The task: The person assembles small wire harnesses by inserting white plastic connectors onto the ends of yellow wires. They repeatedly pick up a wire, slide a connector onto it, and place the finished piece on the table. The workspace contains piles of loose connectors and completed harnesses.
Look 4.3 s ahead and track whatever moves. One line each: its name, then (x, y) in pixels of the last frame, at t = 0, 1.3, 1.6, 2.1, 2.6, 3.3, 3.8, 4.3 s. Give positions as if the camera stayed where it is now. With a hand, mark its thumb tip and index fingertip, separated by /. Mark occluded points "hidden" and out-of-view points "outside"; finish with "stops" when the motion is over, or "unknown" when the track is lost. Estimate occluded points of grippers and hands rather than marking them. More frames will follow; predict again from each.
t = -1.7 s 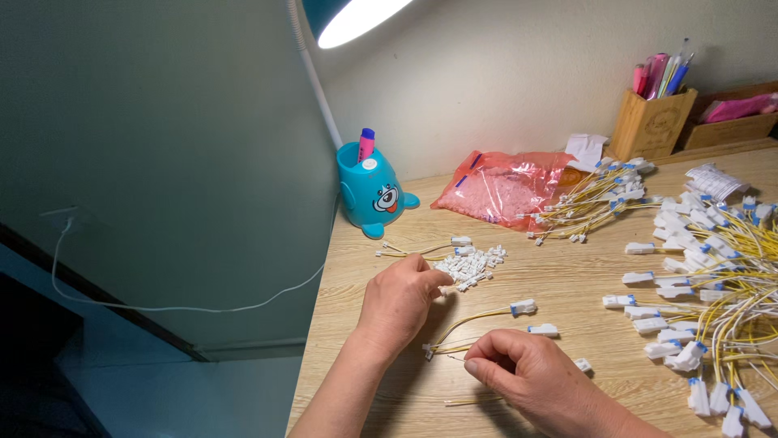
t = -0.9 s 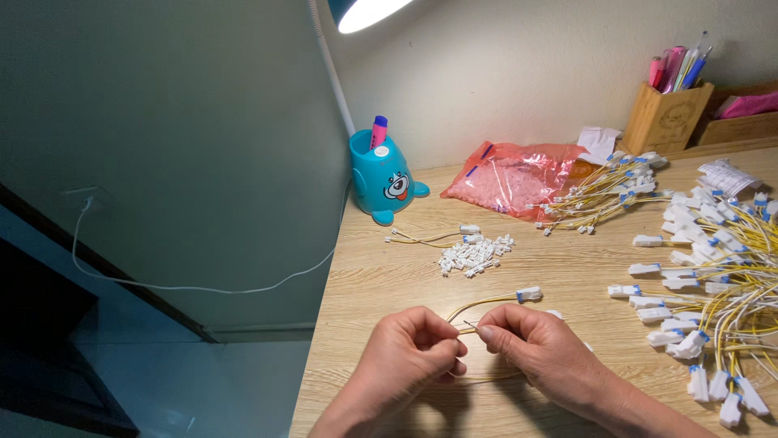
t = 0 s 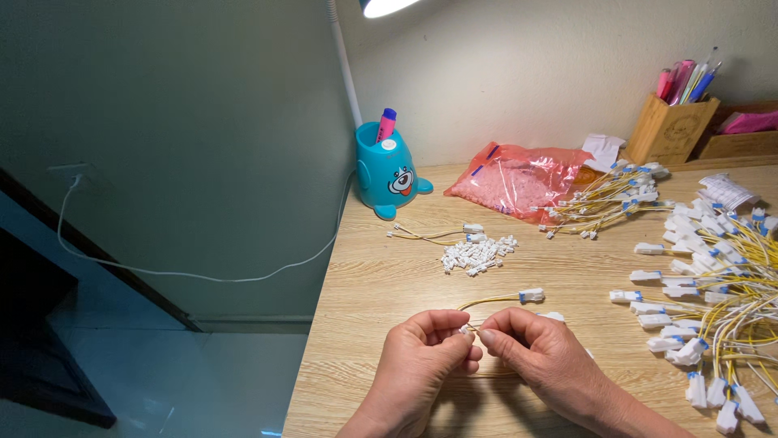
yellow and white wire harness with white-blue plug: (477, 326) (509, 385) (522, 391) (524, 393) (510, 394) (513, 399) (481, 338) (472, 357)
small white connector: (464, 328) (463, 327) (467, 330) (469, 335) (470, 345) (477, 350) (464, 337) (462, 336)
left hand: (470, 337)/(468, 321) (463, 334)/(456, 311) (466, 336)/(459, 315) (466, 337)/(460, 314) (468, 348)/(464, 319) (477, 353)/(469, 324) (462, 337)/(453, 307) (460, 334)/(454, 311)
right hand: (484, 333)/(480, 345) (489, 328)/(488, 344) (490, 334)/(496, 354) (491, 338)/(501, 357) (489, 347)/(495, 360) (489, 353)/(496, 363) (490, 347)/(482, 328) (479, 363)/(476, 361)

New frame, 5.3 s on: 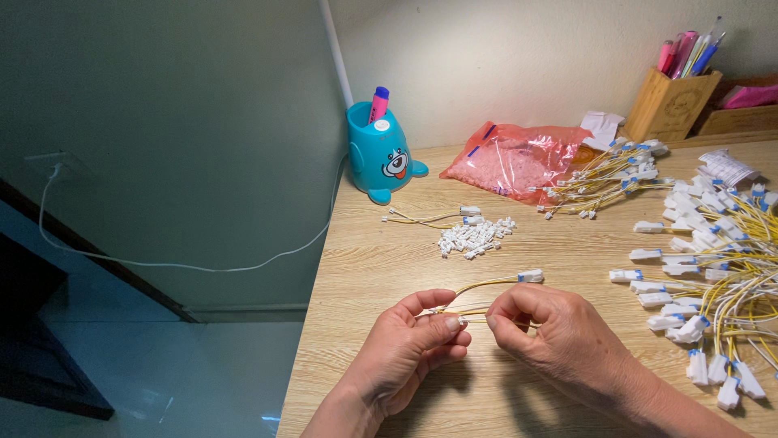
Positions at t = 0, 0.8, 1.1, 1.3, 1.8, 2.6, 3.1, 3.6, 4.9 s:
yellow and white wire harness with white-blue plug: (481, 322) (518, 325) (518, 324) (517, 328) (518, 332) (521, 324) (511, 321) (500, 321) (507, 325)
small white connector: (462, 321) (465, 322) (470, 324) (471, 326) (476, 329) (467, 320) (469, 316) (436, 303) (446, 325)
left hand: (460, 322)/(453, 299) (462, 323)/(454, 300) (466, 328)/(457, 302) (469, 328)/(459, 302) (475, 330)/(465, 308) (465, 323)/(453, 294) (464, 318)/(453, 289) (433, 305)/(423, 279) (447, 325)/(430, 305)
right hand: (496, 321)/(498, 336) (486, 324)/(489, 330) (488, 326)/(492, 333) (486, 329)/(495, 337) (489, 332)/(499, 344) (481, 325)/(485, 334) (477, 328)/(486, 329) (528, 344)/(535, 347) (555, 326)/(558, 321)

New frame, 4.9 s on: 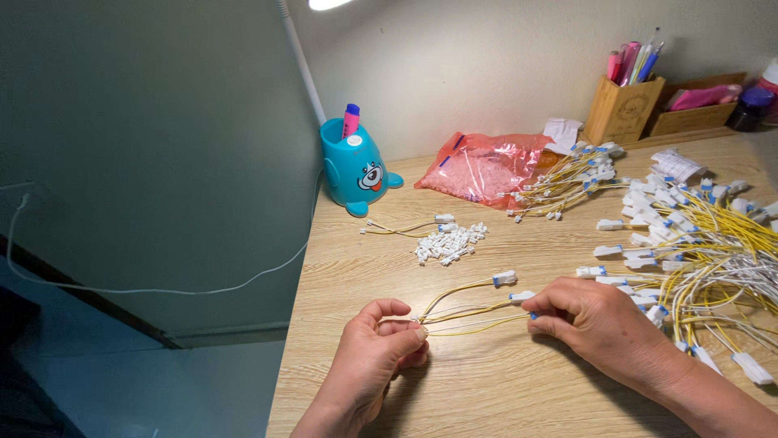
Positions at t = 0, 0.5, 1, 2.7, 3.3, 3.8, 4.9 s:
yellow and white wire harness with white-blue plug: hidden hidden hidden (734, 162) (499, 338) (500, 361) (497, 356)
left hand: (425, 332)/(408, 314) (420, 335)/(416, 319) (411, 321)/(402, 299) unknown
right hand: (528, 325)/(531, 320) (520, 326)/(513, 310) (588, 260)/(578, 253) outside (536, 314)/(514, 333) (540, 329)/(533, 334) (539, 340)/(585, 366)

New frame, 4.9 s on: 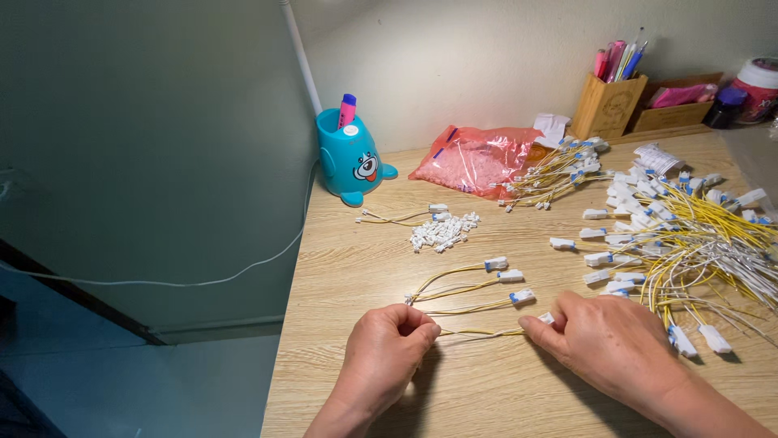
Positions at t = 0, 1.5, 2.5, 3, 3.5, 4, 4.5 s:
yellow and white wire harness with white-blue plug: (489, 333) (457, 354) (461, 350) (465, 350) stops
small white connector: hidden hidden (417, 300) (431, 312) (432, 312) (438, 318) (441, 318)
left hand: (437, 327)/(435, 336) (446, 248)/(439, 247) (417, 302)/(422, 295) (431, 313)/(432, 304) (429, 307)/(433, 311) (434, 313)/(439, 318) (436, 314)/(442, 324)
right hand: (528, 318)/(571, 342) (453, 330)/(459, 335) (458, 326)/(461, 335) (459, 325)/(461, 334) (461, 324)/(462, 331) (460, 326)/(464, 339) (461, 322)/(468, 339)

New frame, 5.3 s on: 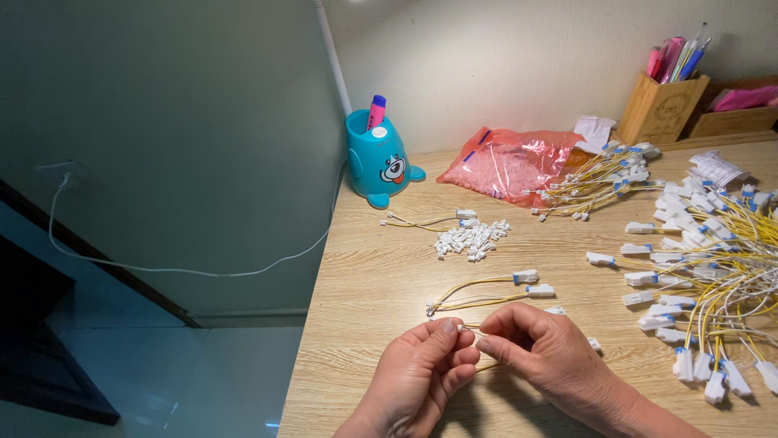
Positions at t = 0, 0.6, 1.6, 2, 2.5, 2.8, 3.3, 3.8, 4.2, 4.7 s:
yellow and white wire harness with white-blue plug: (489, 366) (491, 367) (496, 373) (497, 375) (495, 369) (489, 332) (477, 336) (471, 348) (478, 332) (484, 334)
small white connector: (459, 326) (462, 328) (468, 332) (472, 334) (474, 336) (462, 324) (457, 325) (458, 323) (467, 326) (471, 329)
left hand: (457, 323)/(461, 327) (456, 324)/(460, 327) (462, 327)/(468, 334) (467, 330)/(474, 336) (469, 332)/(474, 336) (456, 320)/(462, 325) (456, 320)/(456, 321) (457, 321)/(459, 328) (461, 322)/(463, 326) (466, 326)/(470, 326)
right hand: (480, 343)/(482, 339) (482, 335)/(485, 346) (483, 338)/(488, 349) (485, 340)/(485, 349) (481, 339)/(483, 350) (479, 340)/(474, 327) (463, 383)/(476, 377) (479, 354)/(483, 354) (483, 337)/(492, 344) (487, 334)/(496, 344)

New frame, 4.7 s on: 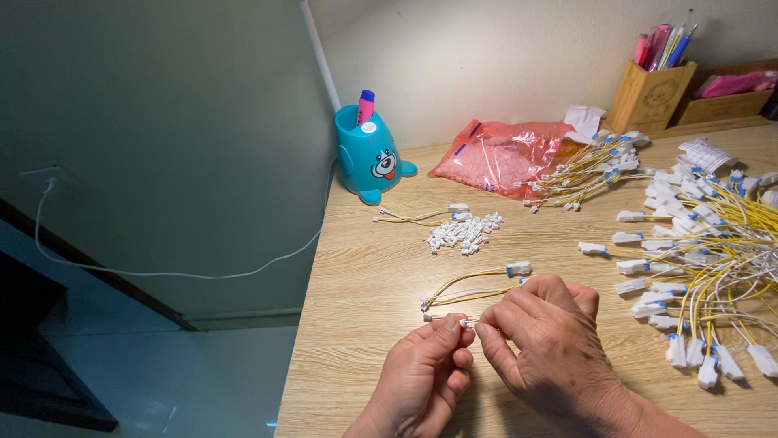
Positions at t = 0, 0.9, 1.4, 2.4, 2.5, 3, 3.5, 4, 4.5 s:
yellow and white wire harness with white-blue plug: (474, 319) (474, 319) (474, 319) (474, 319) (474, 319) (487, 300) stops
yellow and white wire harness with white-blue plug: (478, 327) (478, 329) (479, 331) (503, 333) (505, 335) (499, 330) (499, 330) (476, 326) (477, 327)

